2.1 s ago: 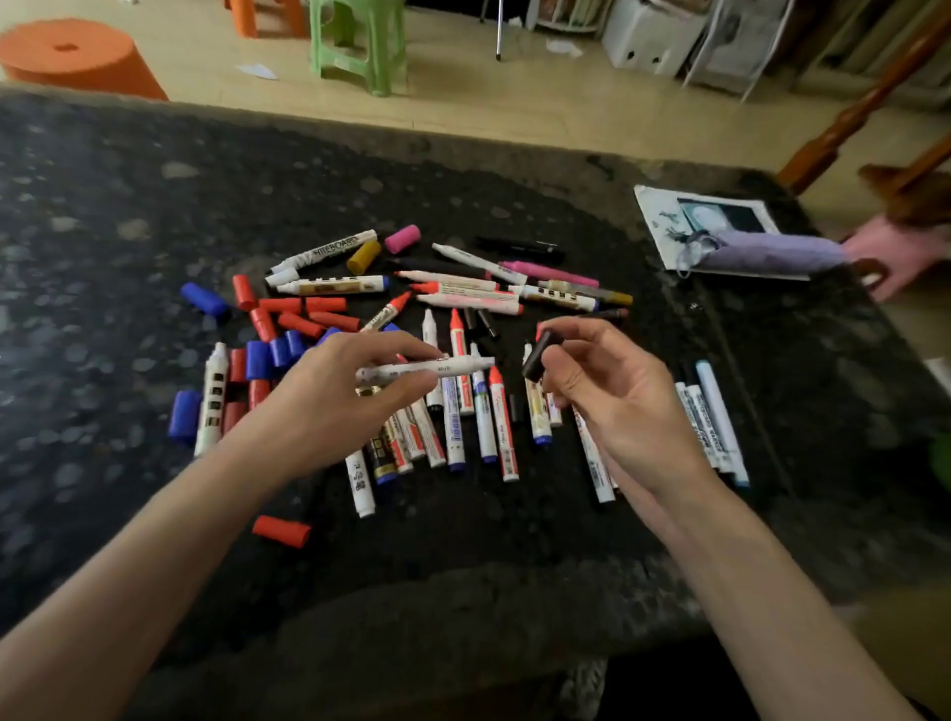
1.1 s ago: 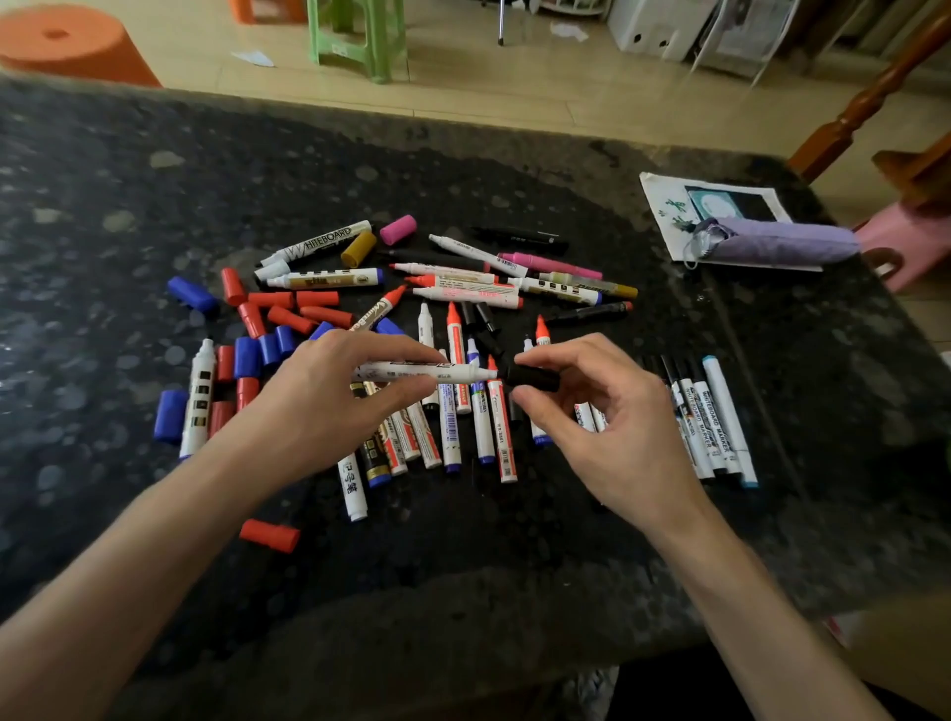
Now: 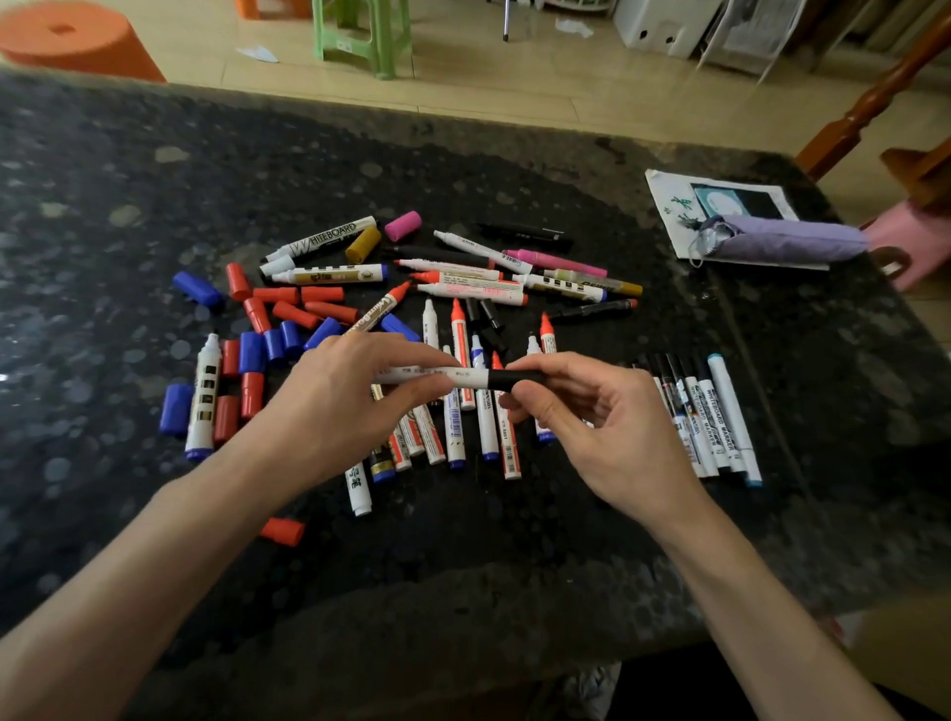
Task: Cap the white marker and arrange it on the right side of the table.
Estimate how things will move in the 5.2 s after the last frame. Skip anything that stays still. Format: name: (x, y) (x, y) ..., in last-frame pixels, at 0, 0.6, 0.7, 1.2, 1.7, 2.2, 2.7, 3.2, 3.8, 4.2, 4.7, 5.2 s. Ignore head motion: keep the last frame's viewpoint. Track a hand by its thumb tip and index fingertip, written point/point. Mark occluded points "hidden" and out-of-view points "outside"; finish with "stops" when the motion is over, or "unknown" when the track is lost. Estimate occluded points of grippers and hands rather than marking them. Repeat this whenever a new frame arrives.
white marker with black print: (437, 378) (394, 357) (403, 373) (458, 407) (490, 420) (338, 329) (338, 364) (373, 351) (416, 378) (420, 383) (424, 392) (480, 377)
black marker cap: (516, 381) (560, 354) (554, 376) (520, 379) (516, 372) (516, 378) hidden hidden hidden hidden hidden hidden
black marker cap: (493, 340) (493, 340) (493, 340) (493, 340) (493, 340) (493, 340) (493, 340) (498, 339) (520, 357) (487, 371) (485, 377) (535, 307)
left hand: (453, 380)/(471, 364) (399, 358)/(406, 371) (406, 378)/(411, 379) (452, 414)/(442, 404) (484, 429)/(471, 416) (339, 334)/(327, 338) (358, 390)/(333, 384) (380, 344)/(378, 378) (428, 372)/(439, 363) (431, 382)/(445, 372) (438, 373)/(449, 381) (431, 348)/(444, 321)
right hand: (521, 392)/(510, 367) (566, 359)/(560, 342) (550, 382)/(552, 352) (530, 368)/(528, 346) (520, 375)/(526, 366) (517, 380)/(524, 363) (515, 364)/(524, 345) (492, 337)/(504, 325) (511, 364)/(522, 340) (485, 387)/(482, 355) (479, 387)/(471, 362) (504, 327)/(481, 336)

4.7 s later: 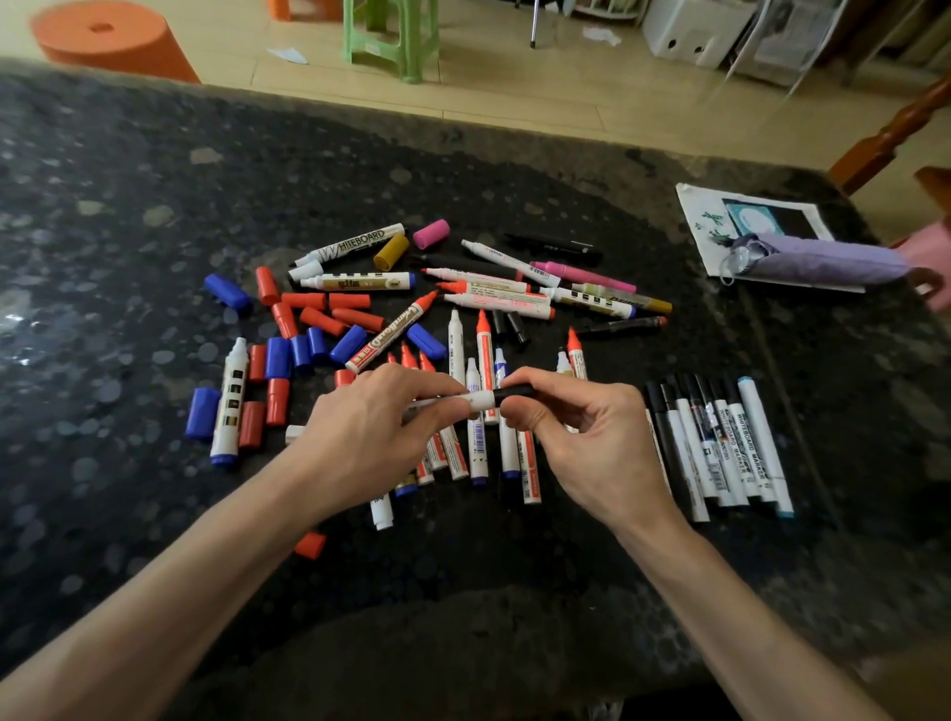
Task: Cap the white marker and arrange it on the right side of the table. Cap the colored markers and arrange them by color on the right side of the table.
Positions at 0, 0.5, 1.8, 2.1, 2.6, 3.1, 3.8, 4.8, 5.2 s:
white marker with black print: (450, 406) (510, 394) (510, 422) (534, 421) (665, 452) (664, 455) (662, 460) hidden hidden
black marker cap: (514, 394) (570, 325) (459, 408) (477, 410) (650, 387) (647, 391) (644, 396) hidden hidden
left hand: (469, 390)/(478, 396) (464, 365)/(477, 337) (462, 419)/(445, 420) (495, 425)/(474, 416) (502, 419)/(504, 378) (469, 400)/(480, 377) (437, 371)/(456, 351) (259, 334)/(262, 307) (374, 315)/(386, 299)
right hand: (509, 405)/(502, 379) (539, 346)/(515, 354) (505, 423)/(501, 399) (526, 430)/(519, 407) (660, 419)/(677, 426) (558, 412)/(581, 418) (617, 345)/(607, 314) (495, 323)/(482, 300) (476, 322)/(465, 297)

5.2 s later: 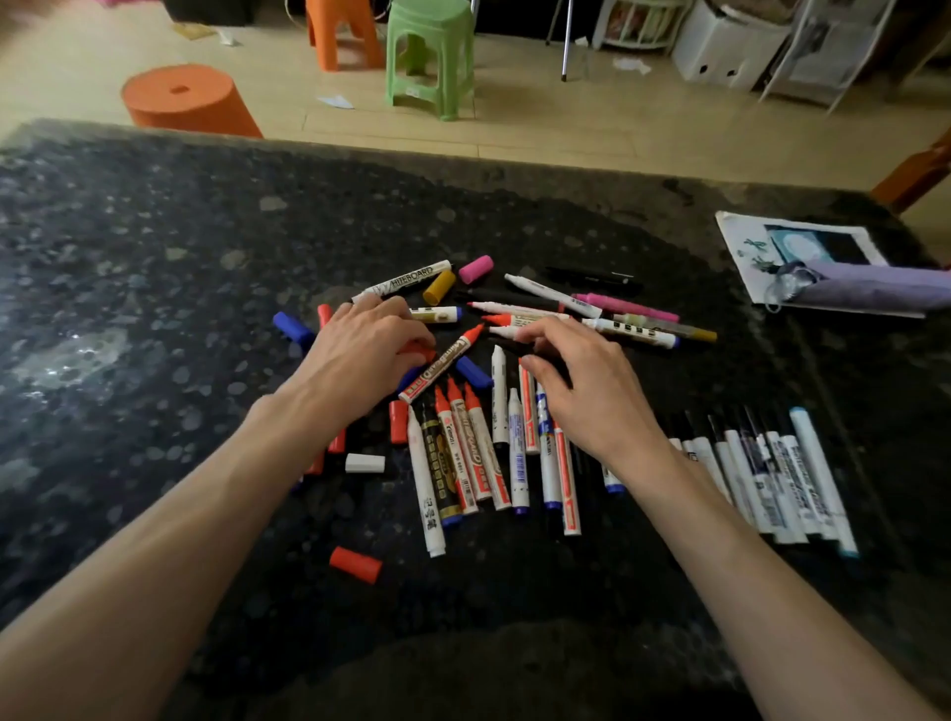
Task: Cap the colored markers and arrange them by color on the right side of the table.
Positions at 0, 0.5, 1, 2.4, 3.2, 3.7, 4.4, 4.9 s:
black marker with red end: hidden (548, 347) (571, 371) (698, 515) (678, 467) (681, 494) (649, 511) (786, 476)
red marker cap: (421, 351) (413, 331) (477, 370) (596, 475) (591, 423) (582, 441) (559, 462) (750, 425)
left hand: (426, 349)/(437, 333) (436, 342)/(436, 328) (506, 388)/(500, 357) (620, 494)/(628, 464) (612, 435)/(620, 419) (605, 456)/(611, 435) (581, 480)/(591, 459) (573, 429)/(564, 358)
right hand: (525, 357)/(513, 333) (526, 353)/(514, 329) (567, 369)/(546, 339) (645, 487)/(636, 447) (637, 435)/(630, 403) (624, 466)/(618, 441) (598, 488)/(595, 457) (753, 450)/(767, 445)

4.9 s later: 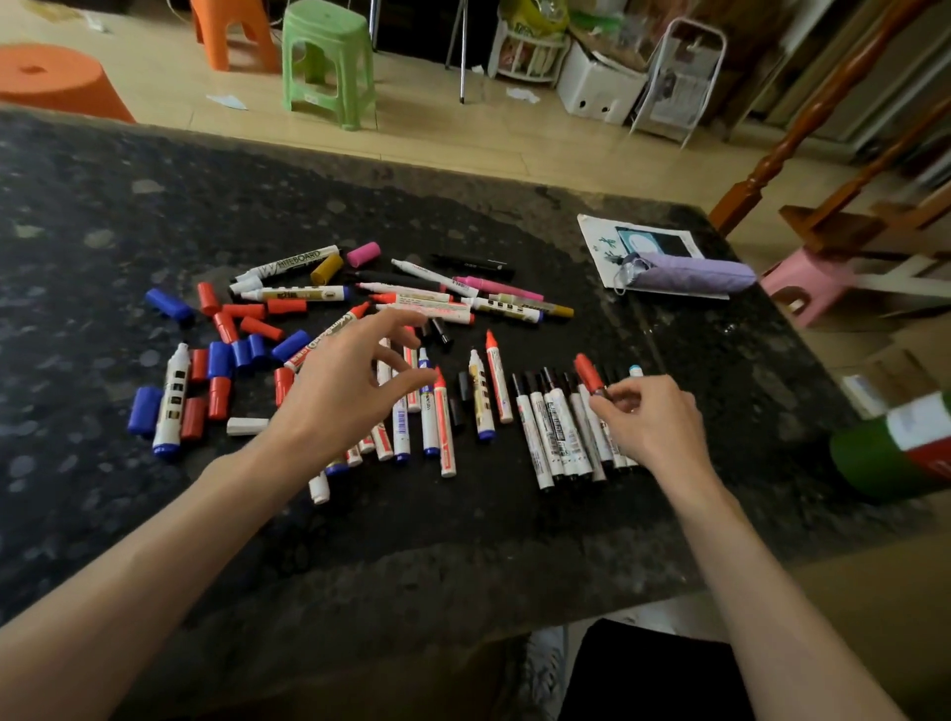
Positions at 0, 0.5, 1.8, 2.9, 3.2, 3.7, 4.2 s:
black marker cap: (464, 387) (464, 387) (466, 385) (378, 345) (325, 335) (311, 330) (352, 333)
black marker with red end: (608, 404) (674, 432) (662, 433) stops
red marker cap: (588, 373) (655, 391) (646, 388) stops
white marker with small print: (382, 366) (382, 366) (382, 366) (382, 366) (382, 362) (401, 314) (437, 332)
left hand: (435, 371)/(426, 313) (436, 379)/(450, 345) (376, 344)/(393, 322) (390, 356)/(394, 365) (350, 340)/(339, 332) (320, 340)/(320, 323) (352, 340)/(357, 336)
right hand: (591, 393)/(604, 390) (659, 409)/(667, 410) (462, 387)/(458, 368) (382, 373)/(383, 331) (382, 373)/(388, 364) (399, 331)/(415, 338) (475, 337)/(451, 315)

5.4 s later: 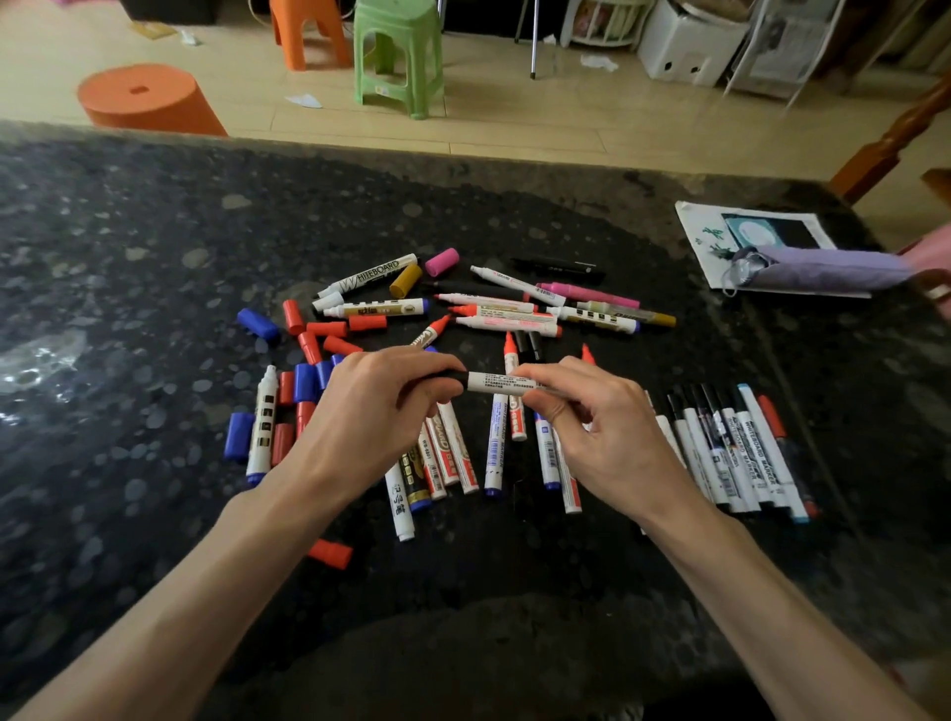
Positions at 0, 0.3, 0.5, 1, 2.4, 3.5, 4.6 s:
black marker cap: (450, 381) (503, 388) (563, 392) (679, 398) (667, 394) hidden hidden
white marker with small print: (508, 385) (543, 422) (659, 430) (696, 458) stops
all-black marker: (559, 269) (559, 269) (559, 269) (559, 269) (559, 269) (559, 269) (534, 242)
left hand: (448, 378)/(467, 368) (500, 400)/(514, 338) (493, 402)/(506, 347) (480, 384)/(500, 350) (392, 320)/(412, 296) (375, 318)/(398, 285) (355, 306)/(384, 272)
right hand: (528, 385)/(513, 365) (536, 432)/(539, 419) (644, 413)/(653, 402) (684, 425)/(696, 418) (474, 405)/(483, 400) (526, 358)/(525, 333) (519, 248)/(517, 230)

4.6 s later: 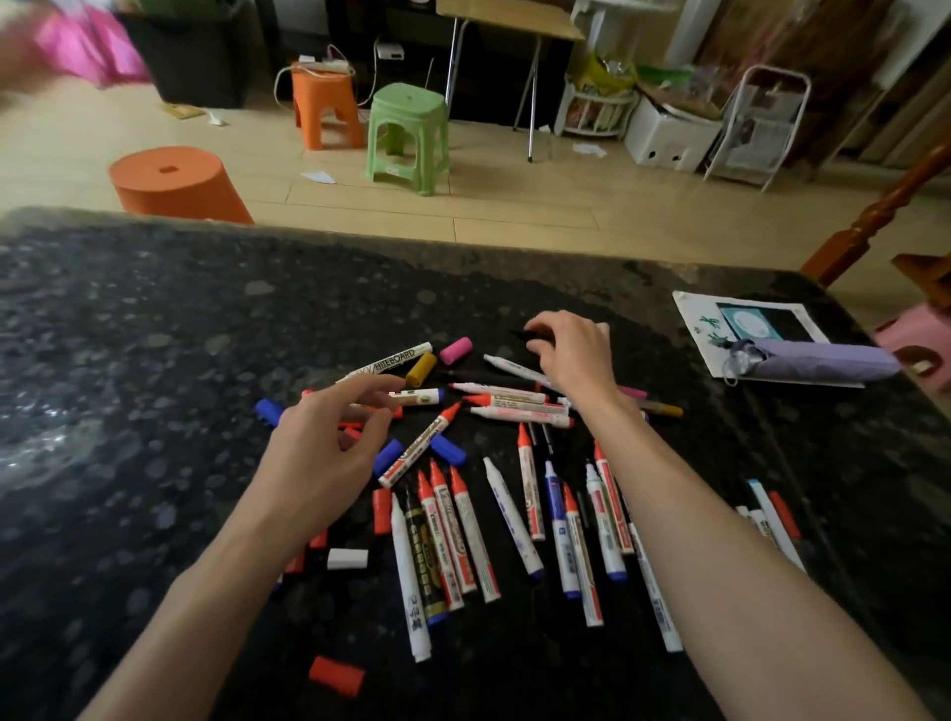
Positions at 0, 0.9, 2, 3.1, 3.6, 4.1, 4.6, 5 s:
all-black marker: (544, 333) (338, 397) (222, 394) (373, 425) (389, 438) (412, 450) (427, 464) (453, 469)
slim black cap with clip: (547, 437) (547, 437) (547, 437) (555, 437) (552, 439) (528, 446) (503, 465) (511, 466)
left hand: (380, 411)/(410, 379) (326, 421)/(335, 399) (225, 413)/(219, 386) (373, 444)/(379, 413) (384, 452)/(392, 421) (410, 463)/(425, 434) (431, 473)/(454, 450) (452, 475)/(479, 458)
right hand: (530, 340)/(528, 322) (480, 444)/(472, 423) (381, 461)/(372, 431) (555, 449)/(549, 422) (529, 435)/(540, 422) (530, 463)/(514, 431) (507, 476)/(489, 446) (523, 469)/(510, 447)

